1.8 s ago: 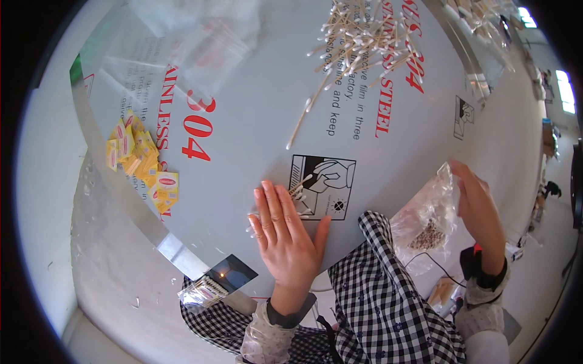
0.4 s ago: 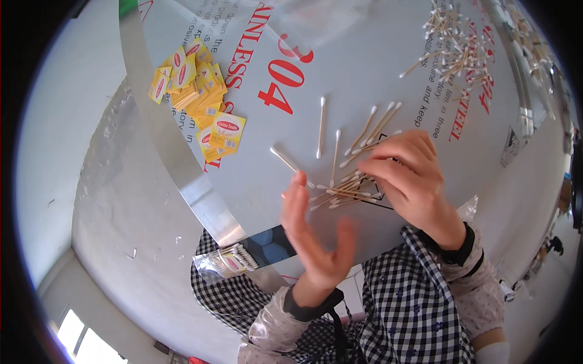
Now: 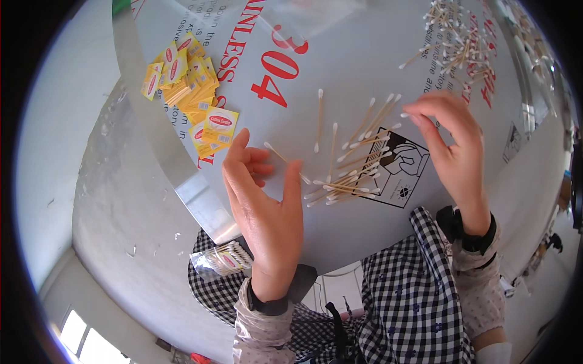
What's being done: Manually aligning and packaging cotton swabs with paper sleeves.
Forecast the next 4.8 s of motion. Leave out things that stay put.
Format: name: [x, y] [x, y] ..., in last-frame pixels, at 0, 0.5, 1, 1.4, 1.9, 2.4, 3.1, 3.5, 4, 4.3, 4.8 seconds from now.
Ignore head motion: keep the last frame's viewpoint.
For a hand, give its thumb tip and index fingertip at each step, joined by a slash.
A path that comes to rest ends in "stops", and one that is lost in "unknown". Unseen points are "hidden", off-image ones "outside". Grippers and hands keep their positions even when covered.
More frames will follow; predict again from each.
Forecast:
left hand: [292, 168]/[247, 133] [343, 164]/[338, 154] [359, 186]/[353, 180] [426, 229]/[428, 218] [312, 186]/[310, 177] [309, 192]/[303, 173] [337, 169]/[337, 165] [399, 234]/[414, 228] [313, 204]/[308, 188] [324, 166]/[293, 142] [311, 179]/[301, 176]
right hand: [414, 117]/[414, 110] [370, 117]/[364, 110] [419, 160]/[419, 155] [433, 219]/[433, 215] [481, 199]/[481, 193] [366, 161]/[362, 152] [450, 192]/[448, 190] [424, 228]/[430, 215] [474, 217]/[474, 206] [443, 157]/[433, 141] [381, 74]/[384, 71]

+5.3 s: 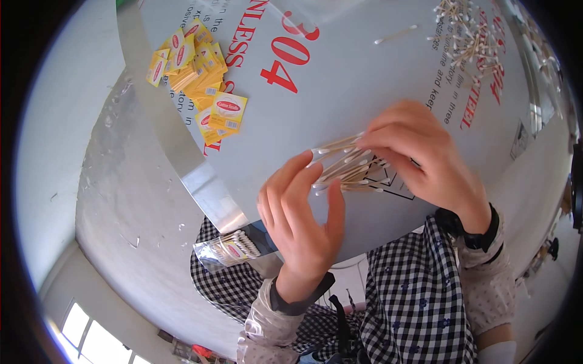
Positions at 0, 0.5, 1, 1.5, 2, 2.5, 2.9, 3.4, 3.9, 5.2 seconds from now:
bunch of wooden cotton swabs: [348, 166] [356, 138] [352, 151] [351, 156] [340, 161] [341, 154] [347, 153] [345, 156] [345, 156] [359, 145]
left hand: [333, 180]/[320, 161] [400, 166]/[334, 106] [402, 179]/[337, 123] [399, 192]/[331, 134] [265, 193]/[238, 140] unknown
right hand: [381, 149]/[372, 143] [436, 124]/[431, 114] [399, 134]/[399, 123] [493, 172]/[495, 162] [438, 153]/[440, 116] [365, 177]/[355, 163] [375, 167]/[363, 158] [389, 179]/[389, 172] [387, 225]/[389, 216] [391, 160]/[391, 143]

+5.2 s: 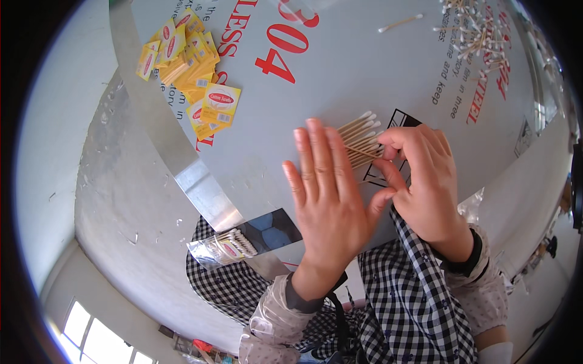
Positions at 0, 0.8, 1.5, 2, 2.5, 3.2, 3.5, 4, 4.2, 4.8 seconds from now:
bunch of wooden cotton swabs: [353, 144] [340, 156] [340, 154] [346, 153] [349, 154] [347, 159] [338, 162] [340, 168] [340, 155] [341, 163]
single wooden cotton swab: [401, 23] [401, 23] [401, 23] [401, 23] [394, 41] hidden hidden hidden hidden hidden
left hand: [395, 185]/[325, 130] [369, 190]/[309, 138] [361, 166]/[317, 111] [374, 170]/[319, 112] [374, 179]/[318, 115] [312, 213]/[269, 123] [278, 204]/[251, 122] [403, 208]/[353, 155] [406, 188]/[342, 130] [302, 233]/[248, 148]
right hand: [387, 160]/[386, 143] [365, 122]/[350, 118] [381, 171]/[388, 163] [387, 167]/[389, 158] [417, 32]/[417, 31] [409, 137]/[384, 86] [397, 151]/[365, 92] [462, 146]/[430, 100] [455, 157]/[426, 107] [434, 160]/[372, 86]

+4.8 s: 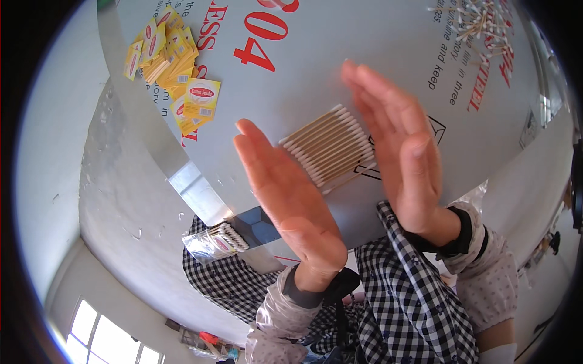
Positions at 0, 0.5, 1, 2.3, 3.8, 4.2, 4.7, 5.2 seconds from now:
bunch of wooden cotton swabs: [329, 148] [334, 153] [342, 151] [342, 154] [348, 166] [349, 165] [351, 164] [305, 194]
pair of wooden cotton swabs: hidden hidden hidden hidden [338, 120] [338, 120] [358, 102] [374, 92]
left hand: [281, 228]/[233, 136] [302, 218]/[238, 129] [388, 187]/[312, 133] [391, 182]/[320, 132] [389, 181]/[319, 132] unknown
right hand: [436, 143]/[364, 64] [461, 129]/[375, 57] [408, 164]/[395, 164] [396, 154]/[376, 157] [388, 135]/[368, 135] [385, 126]/[368, 124] [394, 98]/[395, 84] unknown

